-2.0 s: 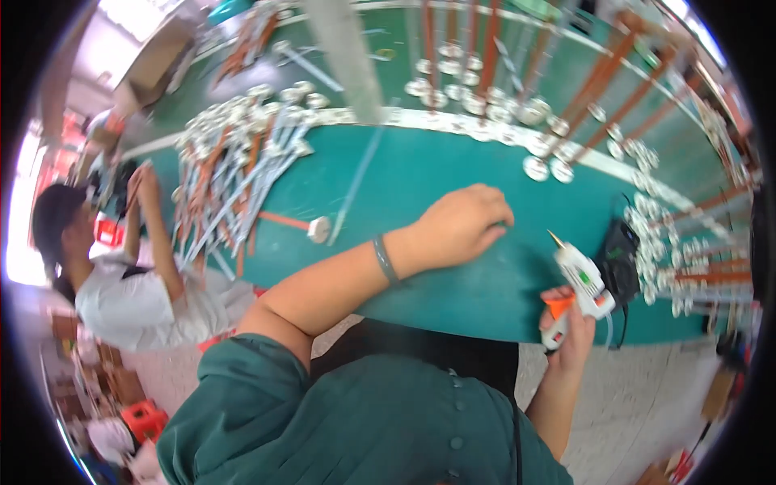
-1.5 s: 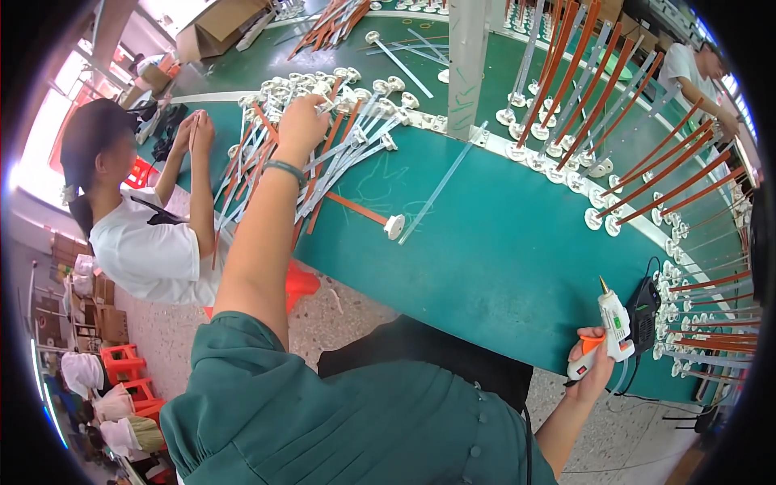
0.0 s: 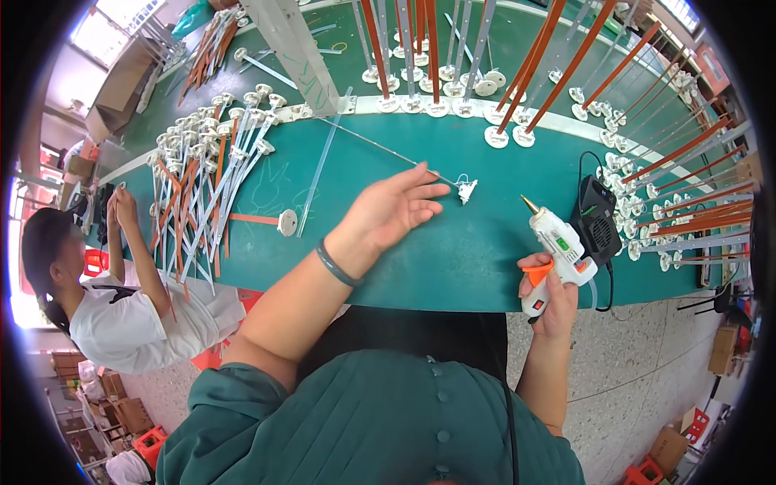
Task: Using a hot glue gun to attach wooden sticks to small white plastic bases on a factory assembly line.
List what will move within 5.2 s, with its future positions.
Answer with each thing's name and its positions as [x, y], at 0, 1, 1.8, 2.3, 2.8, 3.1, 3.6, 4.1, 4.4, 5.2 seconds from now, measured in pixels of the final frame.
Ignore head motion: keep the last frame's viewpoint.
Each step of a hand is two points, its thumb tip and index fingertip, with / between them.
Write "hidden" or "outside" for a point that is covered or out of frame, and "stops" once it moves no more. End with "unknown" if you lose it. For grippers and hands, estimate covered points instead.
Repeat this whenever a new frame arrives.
white hot glue gun: [559, 247] [508, 237] [509, 235] [515, 239] [508, 241] [501, 241] [501, 238] [542, 237] [543, 238] [550, 235]
brown-backed strip on white base: [390, 152] [497, 112] [457, 111] [435, 95] [472, 102] [460, 104] [446, 103] [459, 56] [494, 49] [483, 54]
left hand: [419, 159]/[434, 176] [464, 193]/[462, 186] [452, 186]/[458, 184] [445, 188]/[454, 187] [444, 190]/[459, 181] [441, 196]/[449, 190] [441, 196]/[445, 191] [453, 141]/[464, 133] [467, 115]/[476, 105] [352, 144]/[345, 148]
right hand: [552, 267]/[540, 253] [494, 255]/[495, 241] [499, 251]/[496, 242] [506, 257]/[502, 244] [497, 259]/[496, 248] [491, 261]/[491, 249] [492, 258]/[493, 245] [533, 262]/[522, 241] [536, 261]/[523, 239] [543, 259]/[529, 240]

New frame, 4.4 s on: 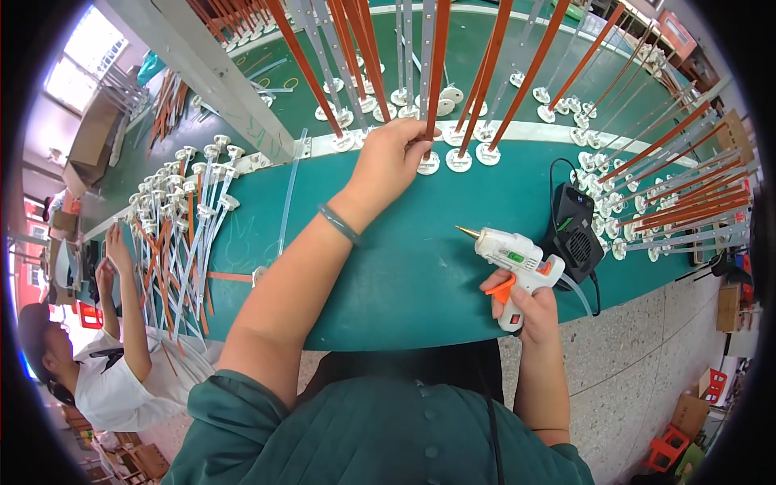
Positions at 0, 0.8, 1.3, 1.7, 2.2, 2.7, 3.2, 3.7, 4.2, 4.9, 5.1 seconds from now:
white hot glue gun: [519, 261] [526, 256] [529, 256] [525, 255] [528, 258] [481, 273] [469, 269] [481, 272] [483, 276] [473, 274] [469, 272]
brown-backed strip on white base: [435, 79] [421, 89] stops
brown-backed strip on white base: hidden hidden hidden [145, 225] [298, 182] [458, 149] [445, 143] [390, 150] [360, 141] [423, 148] [434, 150]
left hand: [425, 143]/[433, 131] [310, 195]/[304, 199] [180, 230]/[175, 237] [150, 205]/[143, 195] [366, 225]/[380, 212] [414, 236]/[418, 228] [412, 238]/[415, 232] [403, 238]/[409, 233] [393, 237]/[400, 230] [398, 241]/[405, 234] [397, 244]/[406, 237]
right hand: [514, 288]/[499, 263] [521, 282]/[506, 263] [523, 281]/[516, 261] [520, 280]/[510, 262] [519, 283]/[510, 263] [471, 293]/[471, 274] [458, 290]/[463, 272] [469, 291]/[469, 278] [474, 297]/[473, 280] [464, 298]/[466, 281] [461, 295]/[465, 279]

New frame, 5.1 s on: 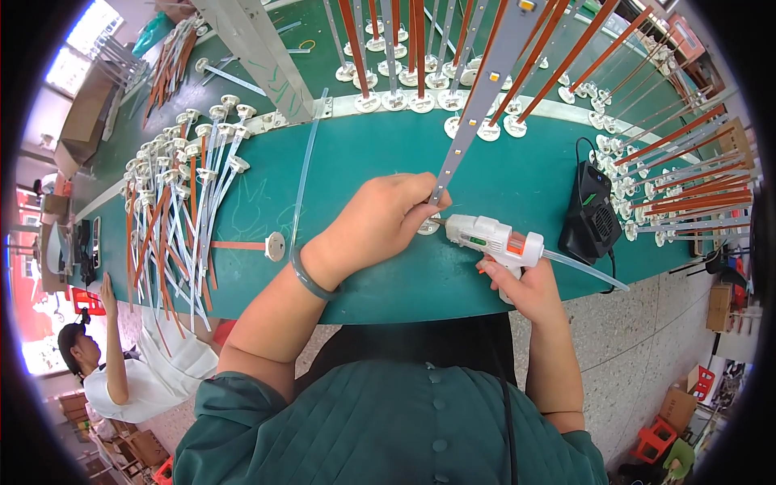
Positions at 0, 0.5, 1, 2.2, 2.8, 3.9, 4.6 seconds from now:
white hot glue gun: [495, 242] [495, 242] [519, 244] [538, 243] [556, 243] [620, 241] [578, 235]
brown-backed strip on white base: [473, 115] [472, 116] [374, 82] [378, 63] [482, 228] [541, 241] [440, 42]
left hand: [430, 208]/[440, 202] [430, 210]/[439, 205] [403, 128]/[406, 116] [432, 170]/[427, 154] [437, 168]/[434, 156] [123, 299]/[112, 285] [422, 108]/[422, 72]
right hand: [488, 265]/[490, 249] [486, 265]/[490, 248] [501, 268]/[503, 237] [517, 262]/[512, 238] [532, 261]/[528, 237] [544, 243]/[578, 201] [518, 259]/[542, 220]

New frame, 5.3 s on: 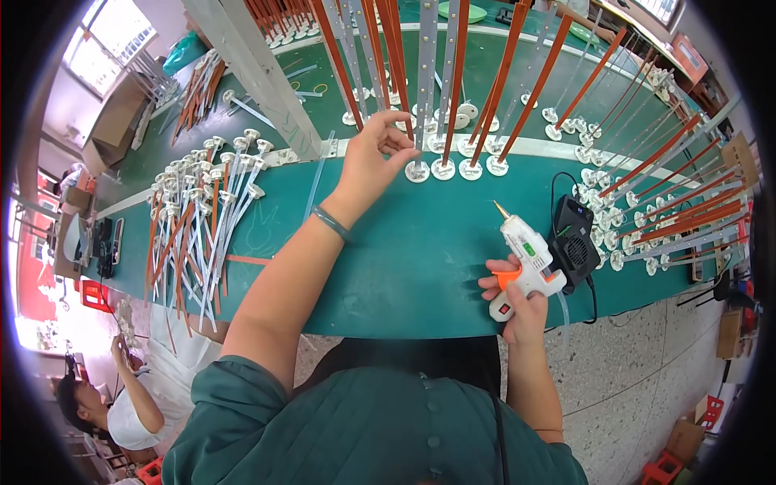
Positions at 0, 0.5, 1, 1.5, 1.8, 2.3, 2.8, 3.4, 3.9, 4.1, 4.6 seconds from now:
white hot glue gun: [529, 259] [534, 264] [536, 275] [530, 288] [520, 294] stops
brown-backed strip on white base: [424, 90] [425, 88] [407, 98] [385, 116] [403, 154] [438, 164] [474, 235] [455, 233] [465, 238] [455, 179] [407, 101]
left hand: [413, 153]/[406, 118] [418, 160]/[405, 128] [407, 165]/[398, 157] [346, 187]/[333, 183] [369, 222]/[357, 213] [394, 233]/[382, 225] [421, 264]/[410, 253] [414, 258]/[409, 257] [222, 176]/[232, 175] [260, 198]/[274, 201] [352, 236]/[354, 252]
right hand: [508, 282]/[509, 257] [534, 274]/[516, 268] [544, 279]/[523, 278] [545, 312]/[557, 295] [414, 267]/[425, 208] [546, 263]/[536, 280] [458, 246]/[458, 201] [431, 235]/[428, 225] [467, 209]/[463, 200] [460, 159]/[460, 151] [419, 112]/[426, 102]

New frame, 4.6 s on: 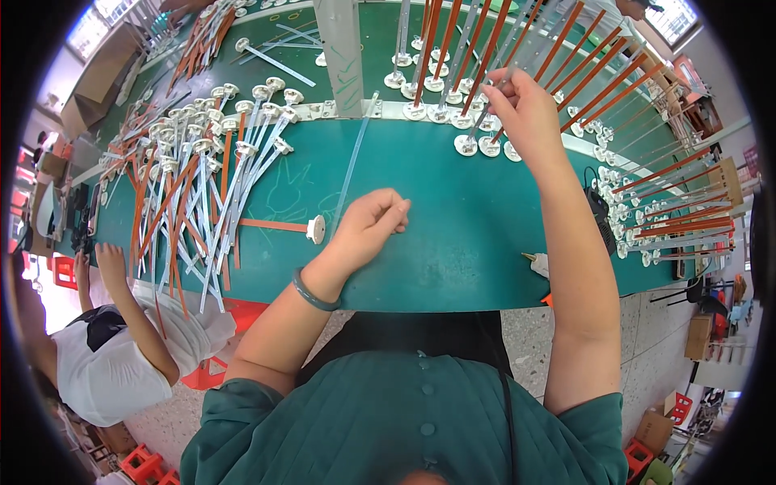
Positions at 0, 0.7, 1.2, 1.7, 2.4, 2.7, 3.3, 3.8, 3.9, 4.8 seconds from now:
pile of strips with white bases: [192, 182] [192, 182] [192, 182] [192, 182] [192, 182] [192, 182] [192, 182] [192, 182] [192, 182] [212, 186]
left hand: [404, 203]/[402, 220] [406, 209]/[402, 219] [465, 293]/[463, 288] [457, 261]/[459, 256] [483, 323]/[484, 325] [487, 341]/[491, 340] [345, 212]/[350, 198] [320, 203]/[325, 181] [339, 216]/[345, 193] [154, 169]/[146, 178]
right hand: [487, 89]/[492, 81] [501, 193]/[507, 166] [496, 292]/[497, 272] [466, 276]/[468, 271] [508, 313]/[512, 311] [510, 307]/[510, 288] [572, 350]/[572, 354] [512, 416]/[519, 398] [511, 401]/[520, 377] [478, 285]/[477, 279]

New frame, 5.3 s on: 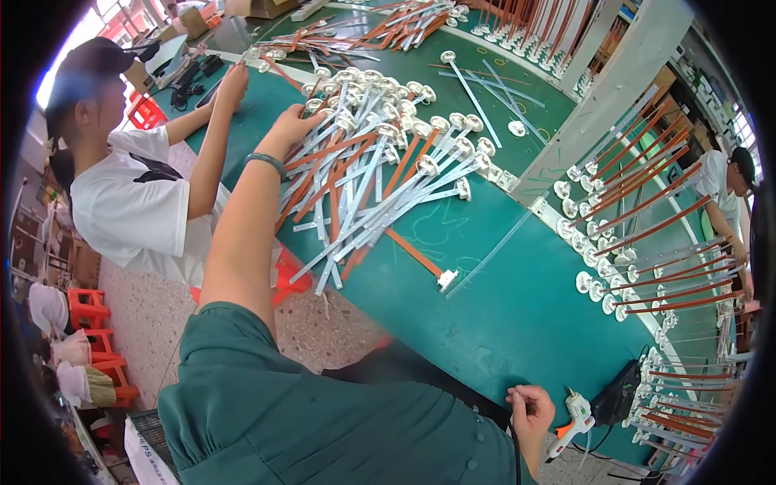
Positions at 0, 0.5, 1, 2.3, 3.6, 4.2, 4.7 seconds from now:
white hot glue gun: [577, 418] [577, 418] [577, 418] [567, 424] [554, 391] stops
pile of strips with white bases: [361, 158] [391, 178] stops
brown-backed strip on white base: hidden hidden hidden [429, 292] [611, 310] [585, 284] [603, 308]
left hand: [322, 115]/[306, 111] [363, 129]/[354, 119] [460, 252]/[468, 244] [524, 270]/[535, 256] [550, 352]/[554, 347] [547, 349]/[553, 348] [549, 355]/[556, 354]
right hand: [515, 394]/[518, 390] [499, 406]/[501, 402] [501, 405]/[503, 399] [548, 443]/[569, 445] [533, 406]/[541, 396] stops

